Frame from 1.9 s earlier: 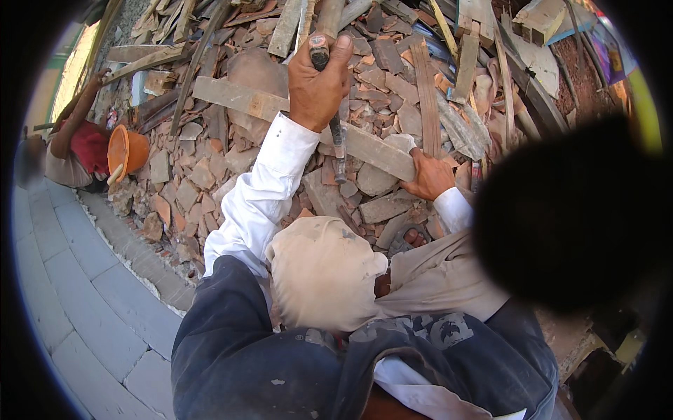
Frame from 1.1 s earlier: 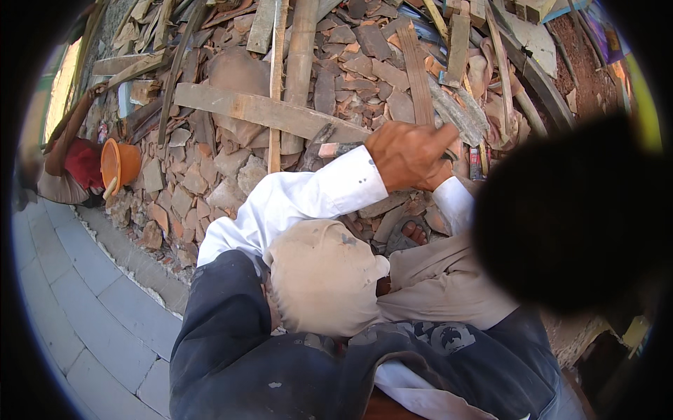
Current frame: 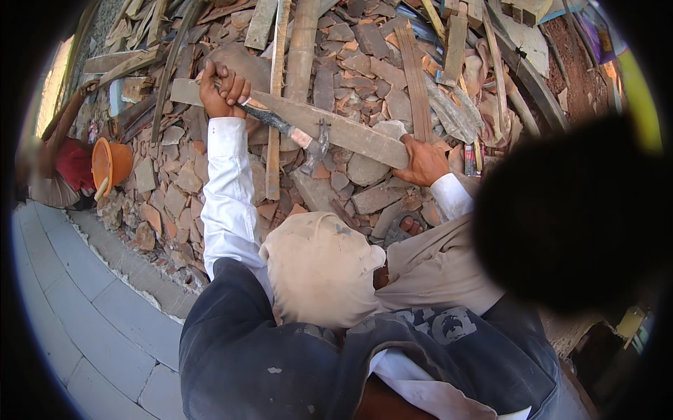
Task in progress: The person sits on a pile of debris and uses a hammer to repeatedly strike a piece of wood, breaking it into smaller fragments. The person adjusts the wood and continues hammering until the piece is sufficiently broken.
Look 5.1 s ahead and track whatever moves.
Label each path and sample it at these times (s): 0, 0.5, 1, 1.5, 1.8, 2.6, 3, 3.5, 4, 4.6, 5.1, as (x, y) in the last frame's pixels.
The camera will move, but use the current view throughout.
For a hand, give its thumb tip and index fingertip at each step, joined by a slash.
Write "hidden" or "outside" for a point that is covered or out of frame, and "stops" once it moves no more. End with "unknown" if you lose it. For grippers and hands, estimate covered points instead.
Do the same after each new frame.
claw hammer with black-taped handle: (280, 124) (343, 139) (344, 73) (281, 110) (350, 143) (299, 116) (281, 115) (365, 152) (333, 63) (313, 105) (292, 105)
left hand: (203, 61)/(220, 73) (447, 135)/(442, 121) (391, 77)/(382, 77) (226, 34)/(240, 45) (446, 140)/(444, 127) (269, 24)/(289, 53) (225, 39)/(242, 53) (444, 161)/(444, 150) (376, 44)/(366, 61) outside/(302, 30) (249, 13)/(273, 20)

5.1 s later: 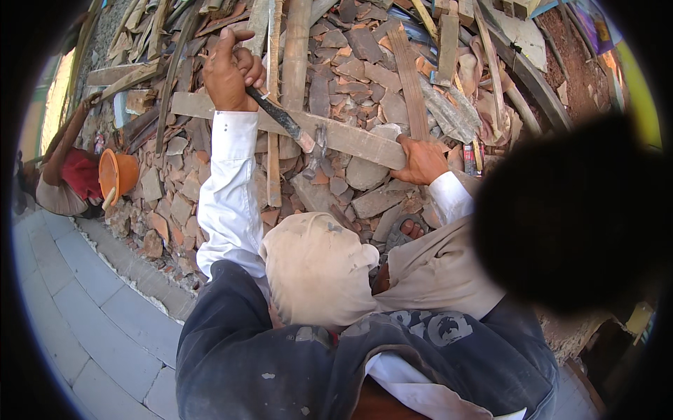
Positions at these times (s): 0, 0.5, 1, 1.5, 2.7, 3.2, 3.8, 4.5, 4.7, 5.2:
claw hammer with black-taped handle: (283, 119) (357, 161) (370, 100) (267, 133) (356, 65) (266, 132) (291, 86) (269, 126) (265, 127) (300, 97)
long weathered wooden plank: (336, 136) (327, 140) (310, 128) (334, 135) (293, 123) (335, 139) (335, 137) (330, 138) (327, 137) (334, 137)
left hand: (235, 32)/(259, 37) (445, 159)/(442, 153) (394, 74)/(386, 76) (193, 84)/(212, 79) (414, 60)/(390, 69) (201, 85)/(207, 97) (323, 61)/(323, 86) (219, 68)/(225, 85) (220, 72)/(225, 85) (336, 73)/(327, 92)

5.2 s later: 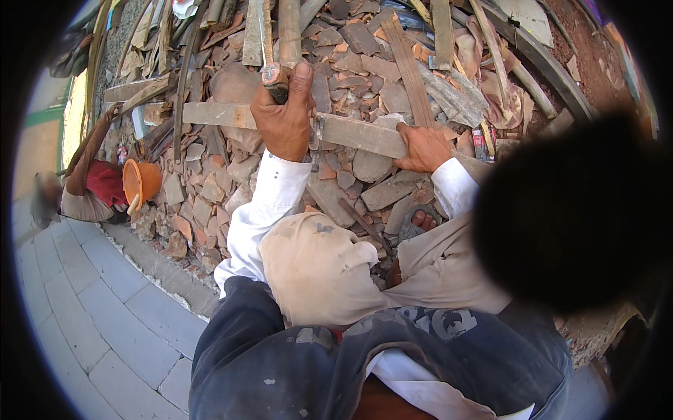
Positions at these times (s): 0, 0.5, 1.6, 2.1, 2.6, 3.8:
claw hammer with black-taped handle: (279, 92) (374, 143) (238, 152) (312, 118) (302, 110) (275, 131)
left hand: (309, 66)/(306, 85) (445, 142)/(434, 132) (189, 106)/(201, 130) (307, 30)/(306, 55) (298, 22)/(298, 42) (226, 78)/(242, 95)

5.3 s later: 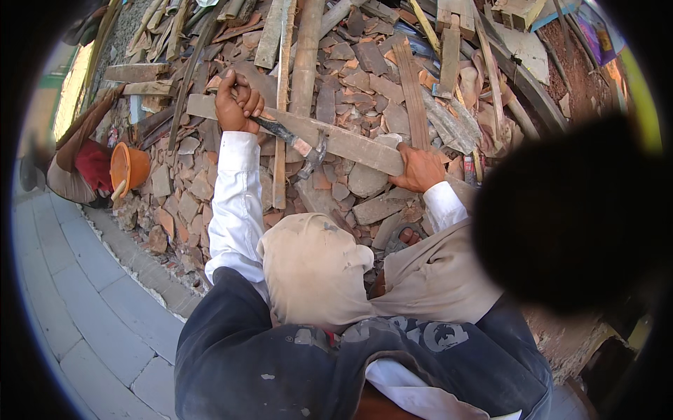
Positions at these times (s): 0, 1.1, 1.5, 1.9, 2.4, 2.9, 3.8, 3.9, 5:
claw hammer with black-taped handle: (278, 130) (350, 146) (378, 98) (310, 125) (322, 124) (302, 107) (410, 117) (386, 106) (355, 86)
long weathered wooden plank: (339, 142) (338, 136) (314, 132) (335, 141) (336, 141) (337, 142) (333, 136) (316, 133) (340, 144)
left hand: (233, 70)/(249, 80) (431, 124)/(421, 113) (400, 97)/(389, 101) (339, 59)/(337, 73) (347, 50)/(345, 62) (294, 30)/(304, 46) (440, 113)/(421, 116) (419, 102)/(402, 111) (391, 103)/(376, 107)

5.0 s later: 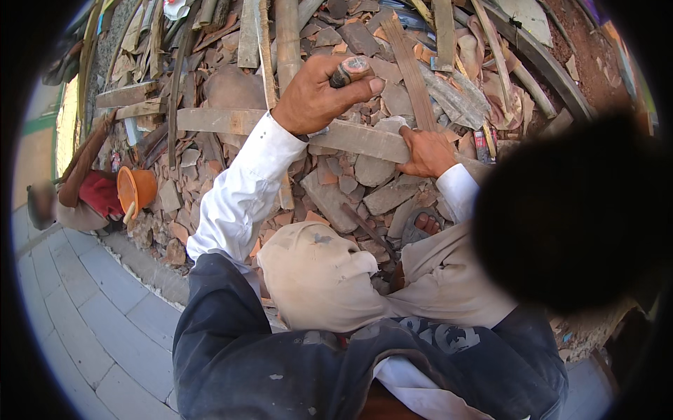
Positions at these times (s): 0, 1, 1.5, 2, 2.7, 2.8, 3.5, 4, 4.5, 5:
claw hammer with black-taped handle: (340, 78) (376, 136) (268, 144) (365, 159) (242, 209) (245, 215) (273, 223) (301, 198) (304, 197) (264, 189)
long weathered wooden plank: (341, 135) (312, 126) (334, 134) (341, 132) (329, 137) (328, 140) (325, 137) (331, 146) (314, 148) (325, 151)
left hand: (384, 91)/(369, 97) (403, 134)/(388, 134) (203, 115)/(215, 119) (451, 171)/(451, 151) (226, 212)/(234, 203) (235, 219)/(241, 211) (302, 251)/(294, 238) (311, 215)/(298, 202) (306, 217)/(291, 198) (271, 209)/(263, 200)
right hand: (403, 166)/(408, 140) (405, 163)/(406, 135) (404, 165)/(408, 139) (465, 157)/(455, 131) (411, 140)/(413, 129) (412, 140)/(409, 131) (402, 170)/(398, 144) (388, 190)/(381, 177) (381, 194)/(378, 180) (380, 188)/(381, 173)

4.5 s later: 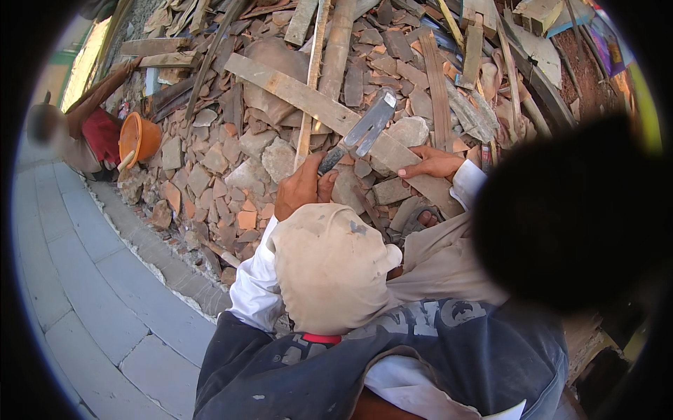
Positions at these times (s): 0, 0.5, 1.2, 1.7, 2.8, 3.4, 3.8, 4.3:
claw hammer with black-taped handle: (336, 153) (297, 139) (297, 140) (310, 157) (315, 119) (298, 144) (245, 180) (243, 199)
long weathered wooden plank: (345, 122) (355, 127) (353, 127) (357, 130) (372, 107) (365, 105) (326, 80) (330, 70)
left hand: (335, 171)/(322, 152) (299, 160)/(291, 151) (306, 162)/(302, 160) (311, 164)/(308, 168) (311, 142)/(300, 142) (298, 153)/(296, 158) (257, 188)/(260, 192) (255, 214)/(255, 214)
right hand: (400, 175)/(396, 167) (401, 168)/(400, 161) (403, 169)/(400, 159) (407, 168)/(406, 151) (436, 123)/(432, 110) (435, 113)/(429, 95) (396, 110)/(390, 96) (433, 125)/(440, 80)

